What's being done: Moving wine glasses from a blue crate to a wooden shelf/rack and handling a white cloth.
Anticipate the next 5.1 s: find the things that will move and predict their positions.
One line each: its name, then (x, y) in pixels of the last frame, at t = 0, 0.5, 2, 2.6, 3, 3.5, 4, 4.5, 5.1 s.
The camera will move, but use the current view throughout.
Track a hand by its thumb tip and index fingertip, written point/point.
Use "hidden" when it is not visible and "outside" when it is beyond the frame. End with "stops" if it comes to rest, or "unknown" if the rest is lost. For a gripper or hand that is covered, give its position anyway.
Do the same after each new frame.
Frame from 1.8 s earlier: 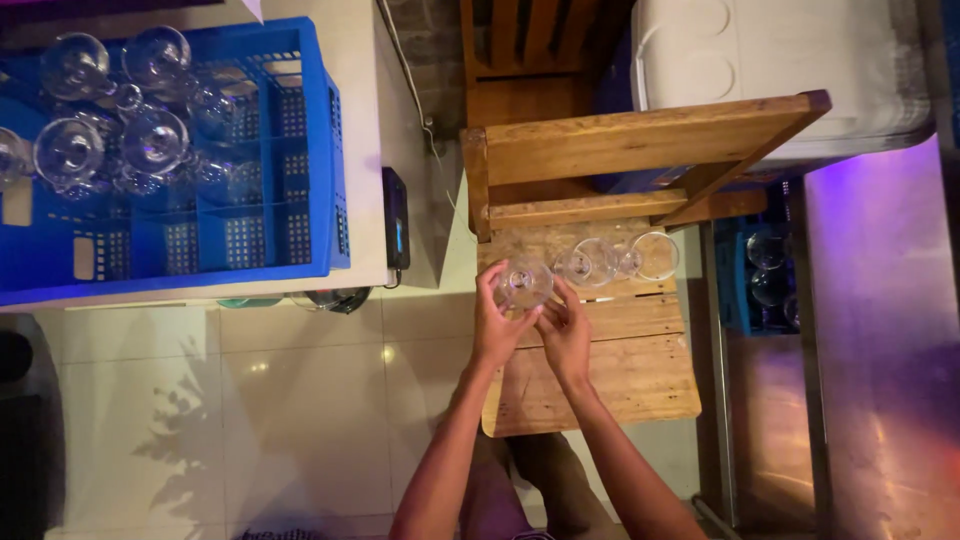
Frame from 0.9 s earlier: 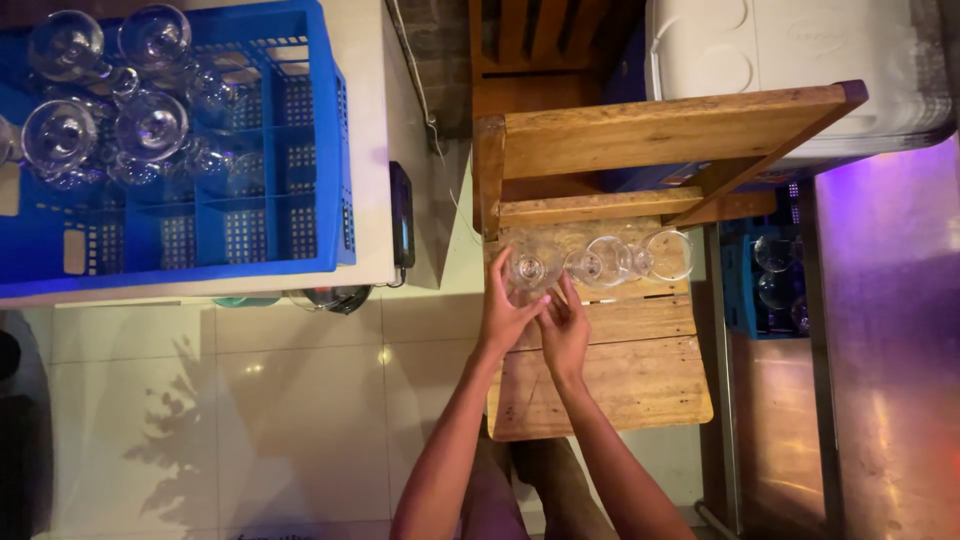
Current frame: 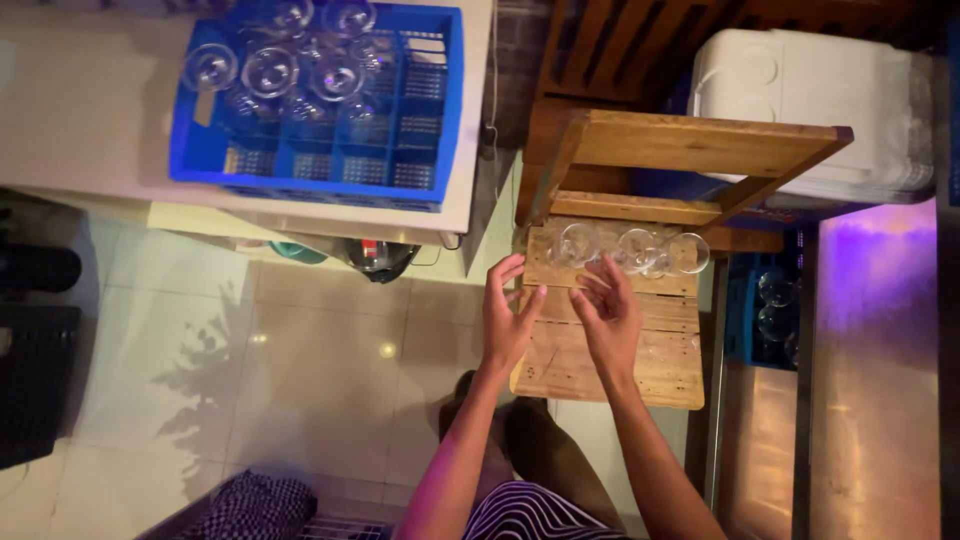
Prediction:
clear stemmed glass: (345, 90) (345, 90) (345, 90) (362, 81) (355, 71) (352, 70) (394, 123) (478, 198) (562, 278)
left hand: (544, 289)/(517, 257) (436, 278)/(416, 242) (340, 92)/(319, 63) (340, 81)/(340, 59) (325, 59)/(325, 51) (304, 74)/(305, 75) (339, 162)/(339, 146) (441, 228)/(460, 157) (545, 312)/(546, 239)
right hand: (575, 294)/(605, 257) (482, 265)/(518, 218) (338, 80)/(365, 34) (337, 79)/(354, 41) (328, 74)/(350, 37) (369, 67)/(370, 49) (362, 101)/(407, 77) (434, 230)/(499, 156) (529, 306)/(591, 246)

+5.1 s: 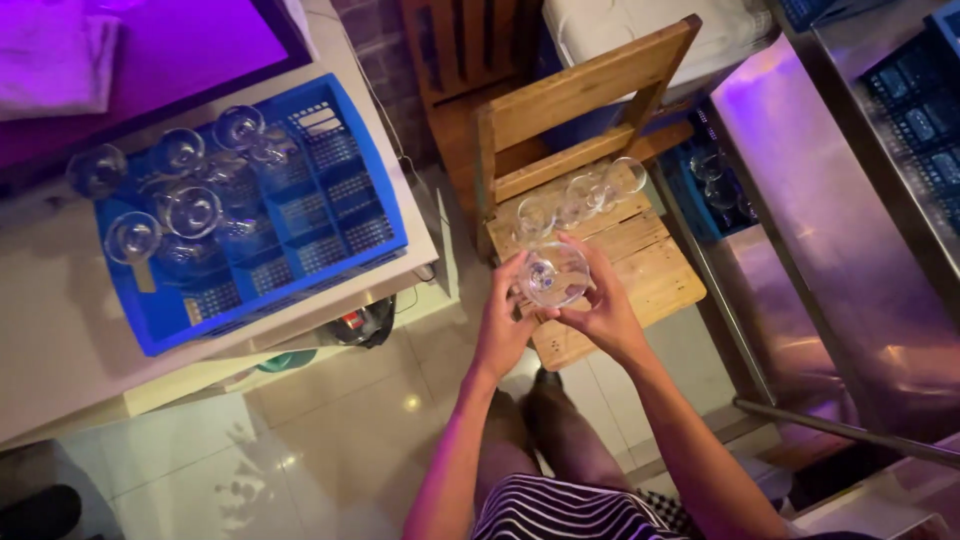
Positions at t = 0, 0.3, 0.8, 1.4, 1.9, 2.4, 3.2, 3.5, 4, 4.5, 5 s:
clear stemmed glass: (554, 276) (593, 276) (655, 254) (641, 244) (640, 237) (636, 240) (626, 234) stops
left hand: (559, 312)/(523, 254) (606, 304)/(570, 256) (684, 265)/(651, 228) (670, 252)/(638, 222) (669, 245)/(633, 216) (665, 249)/(629, 220) (654, 282)/(614, 263) (639, 301)/(606, 285) (528, 353)/(493, 335) (390, 404)/(355, 386) (284, 351)/(254, 336)
right hand: (545, 316)/(563, 239) (597, 307)/(607, 240) (674, 268)/(673, 231) (669, 250)/(665, 215) (668, 243)/(666, 207) (666, 248)/(673, 206) (675, 287)/(688, 240) (665, 310)/(678, 267) (544, 368)/(546, 314) (403, 406)/(397, 349) (305, 349)/(290, 292)

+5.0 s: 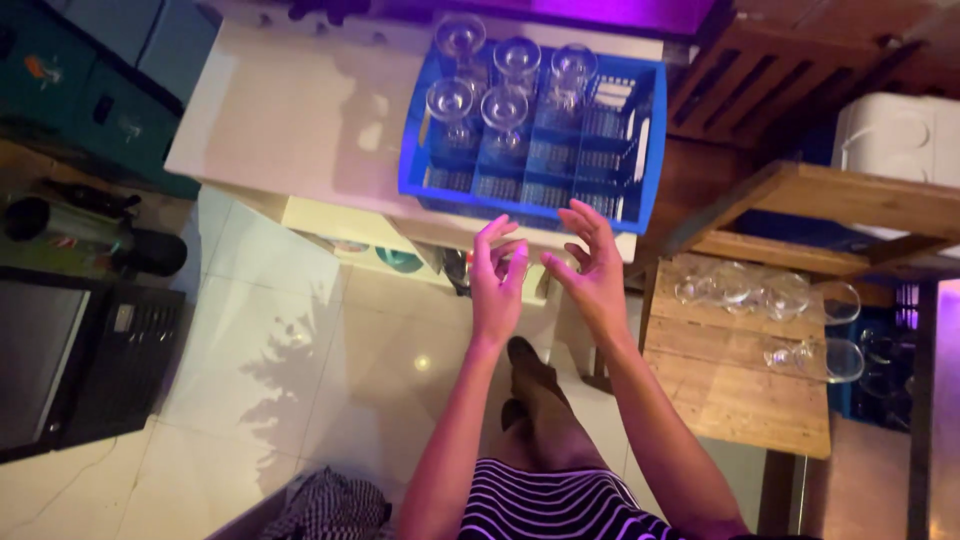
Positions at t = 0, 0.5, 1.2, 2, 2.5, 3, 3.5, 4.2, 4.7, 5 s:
clear stemmed glass: (506, 123) (506, 123) (501, 110) (512, 107) (518, 131) (571, 140) (683, 220) (765, 341) (843, 400) (827, 392)
left hand: (523, 248)/(505, 218) (496, 146)/(477, 126) (478, 108)/(492, 102) (481, 91)/(502, 89) (508, 128)/(503, 137) (542, 155)/(535, 115) (684, 246)/(667, 172) (778, 380)/(762, 300) (874, 440)/(856, 365) (863, 427)/(836, 369)
right hand: (543, 259)/(573, 202) (518, 151)/(540, 102) (500, 123)/(508, 92) (531, 102)/(520, 81) (539, 129)/(543, 114) (566, 129)/(588, 88) (673, 247)/(716, 168) (763, 370)/(829, 321) (845, 431)/(904, 388) (851, 423)/(890, 385)

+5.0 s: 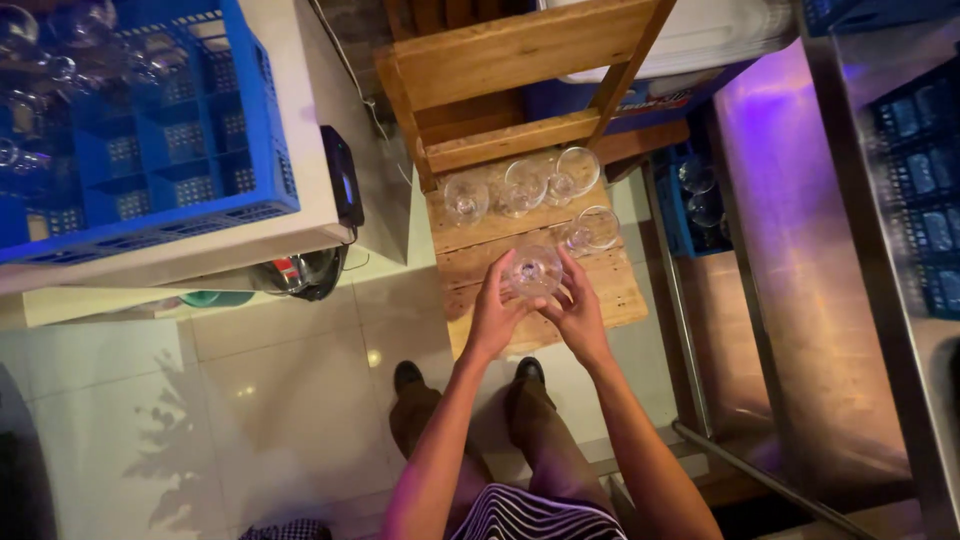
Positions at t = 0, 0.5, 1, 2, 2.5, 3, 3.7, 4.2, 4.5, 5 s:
clear stemmed glass: (533, 272) (536, 258) (536, 248) (541, 239) stops
clear stemmed glass: (15, 158) (15, 158) (15, 158) (15, 158) (15, 158) (15, 158) (15, 158) (15, 158) (15, 158) (40, 147)
left hand: (544, 302)/(513, 251) (550, 277)/(520, 237) (553, 263)/(521, 226) (541, 292)/(501, 261) (451, 324)/(430, 289) (181, 346)/(176, 311) outside outside outside outside
right hand: (533, 304)/(559, 247) (545, 276)/(564, 243) (548, 264)/(562, 240) (543, 295)/(554, 275) (463, 321)/(478, 284) (226, 341)/(241, 287) (3, 282)/(5, 215) outside outside outside

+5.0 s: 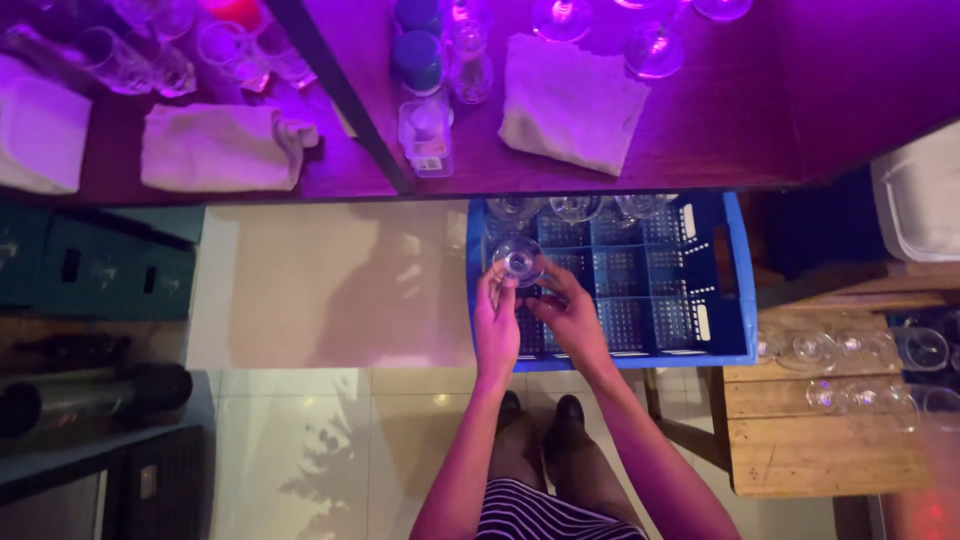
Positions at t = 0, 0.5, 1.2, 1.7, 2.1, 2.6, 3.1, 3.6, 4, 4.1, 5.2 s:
clear stemmed glass: (518, 264) (524, 273) (529, 272) (577, 292) (661, 331) (819, 425) (898, 495) (896, 475) (870, 449) (853, 439) (809, 402)
left hand: (508, 280)/(507, 263) (505, 269)/(514, 263) (557, 328)/(521, 302) (598, 344)/(549, 271) (687, 382)/(646, 304) (856, 499)/(832, 418) outside/(945, 496) (947, 534)/(929, 473) (923, 492)/(902, 444) (904, 478)/(882, 433) (866, 431)/(827, 393)
right hand: (532, 304)/(540, 260) (555, 294)/(540, 276) (563, 295)/(554, 266) (576, 329)/(593, 269) (673, 368)/(693, 302) outside/(905, 425) outside outside (917, 497)/(928, 454) (900, 482)/(909, 443) (855, 436)/(859, 409)

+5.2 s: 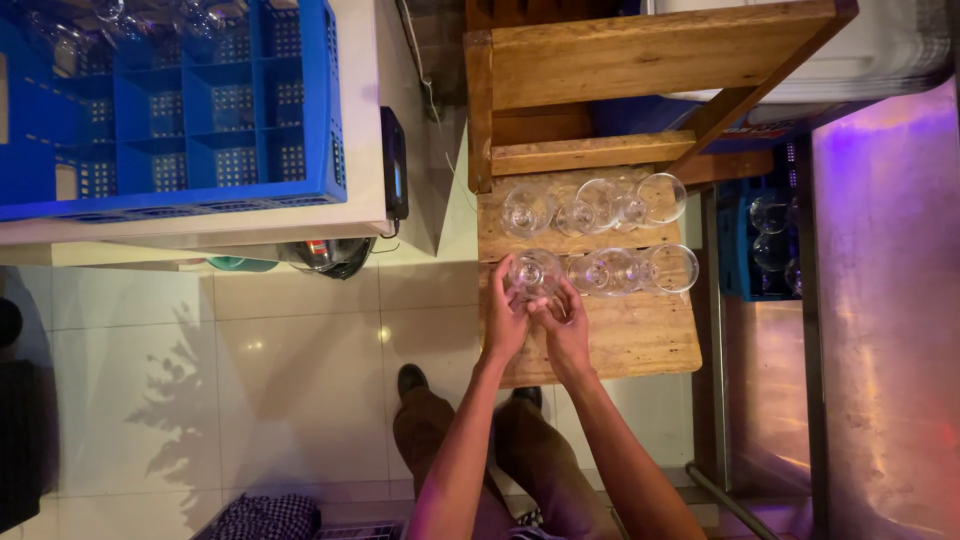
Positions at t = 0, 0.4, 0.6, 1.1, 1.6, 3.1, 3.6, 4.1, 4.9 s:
left hand: (544, 299)/(509, 257) (542, 304)/(501, 281) (569, 328)/(558, 332) (605, 314)/(580, 286) (607, 329)/(574, 304) (221, 389)/(240, 360) (67, 238)/(73, 205) (34, 49)/(34, 16) (20, 29)/outside
right hand: (537, 306)/(558, 277) (591, 318)/(613, 307) (610, 313)/(633, 302) (611, 314)/(632, 293) (617, 324)/(633, 302) (304, 388)/(323, 355) (187, 255)/(186, 206) (69, 63)/(74, 13) (26, 39)/outside

